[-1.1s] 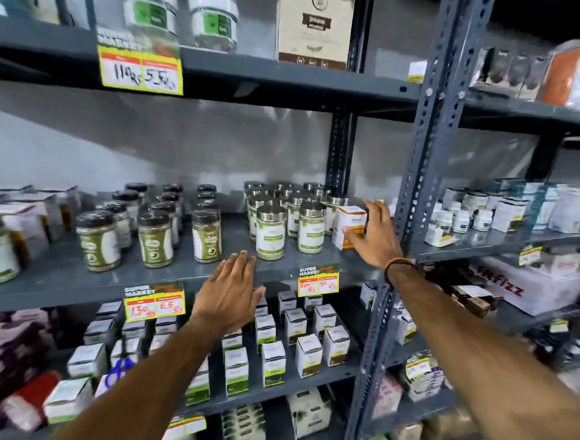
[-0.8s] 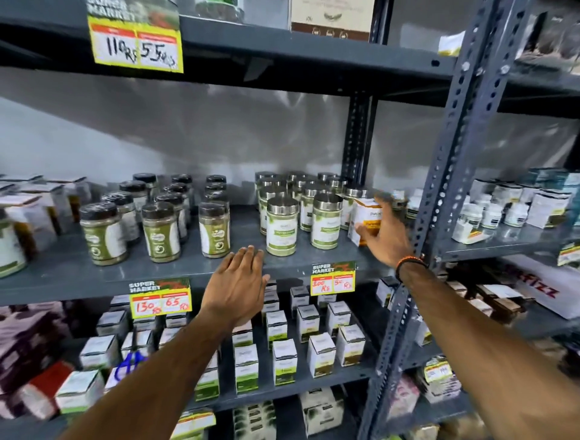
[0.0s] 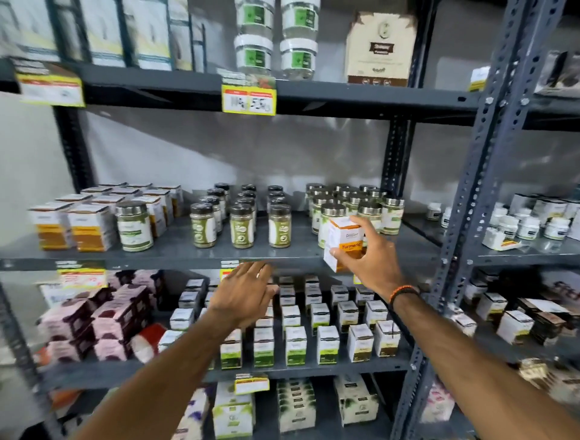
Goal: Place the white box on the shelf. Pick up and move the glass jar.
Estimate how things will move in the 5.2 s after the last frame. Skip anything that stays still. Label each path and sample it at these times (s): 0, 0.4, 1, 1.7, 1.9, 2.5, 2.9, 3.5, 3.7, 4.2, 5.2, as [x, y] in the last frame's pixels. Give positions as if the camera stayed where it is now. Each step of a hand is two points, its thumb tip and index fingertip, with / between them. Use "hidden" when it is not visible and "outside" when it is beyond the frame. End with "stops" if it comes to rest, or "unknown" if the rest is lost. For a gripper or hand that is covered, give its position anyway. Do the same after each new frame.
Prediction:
white and orange turmeric box: [343, 244] [189, 244] [160, 234] [155, 232] stops
glass jar with silver lid: [134, 226] [134, 226] [134, 226] [134, 226] [134, 226] [119, 214] [173, 213] [392, 238] [418, 237] [405, 230] [402, 226]
left hand: [274, 285]/[271, 270] [74, 268]/[74, 257] [24, 263]/[23, 249] [31, 257]/[35, 246] [31, 257]/[36, 246] [24, 257]/[29, 244] [37, 263]/[33, 237] [306, 267]/[296, 246] [318, 260]/[311, 242] [317, 262]/[309, 245] [315, 263]/[308, 247]
right hand: [332, 251]/[349, 218] [164, 252]/[186, 218] [127, 237]/[157, 211] [101, 210]/[125, 186] [97, 213]/[137, 193] [88, 201]/[123, 189] [147, 198]/[175, 183] [385, 225]/[402, 209] [413, 225]/[430, 211] [399, 222]/[416, 208] [391, 246]/[405, 236]

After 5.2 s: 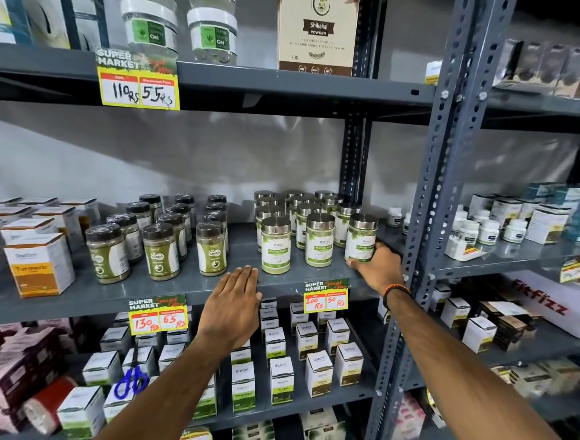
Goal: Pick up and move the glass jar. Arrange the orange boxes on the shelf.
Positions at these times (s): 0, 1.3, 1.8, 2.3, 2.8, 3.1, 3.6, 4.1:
white and orange turmeric box: [40, 265] [40, 265] [40, 265] [33, 263] [10, 265] [9, 265] [5, 265] [4, 265]
glass jar with silver lid: [361, 239] [346, 243] stops
left hand: [256, 293]/[251, 272] outside outside outside outside stops
right hand: [348, 264]/[363, 251] [14, 309]/[62, 274] [14, 291]/[72, 260] [15, 288]/[42, 268] outside/[17, 279] outside/[14, 281] outside/[8, 285] outside/[9, 286]

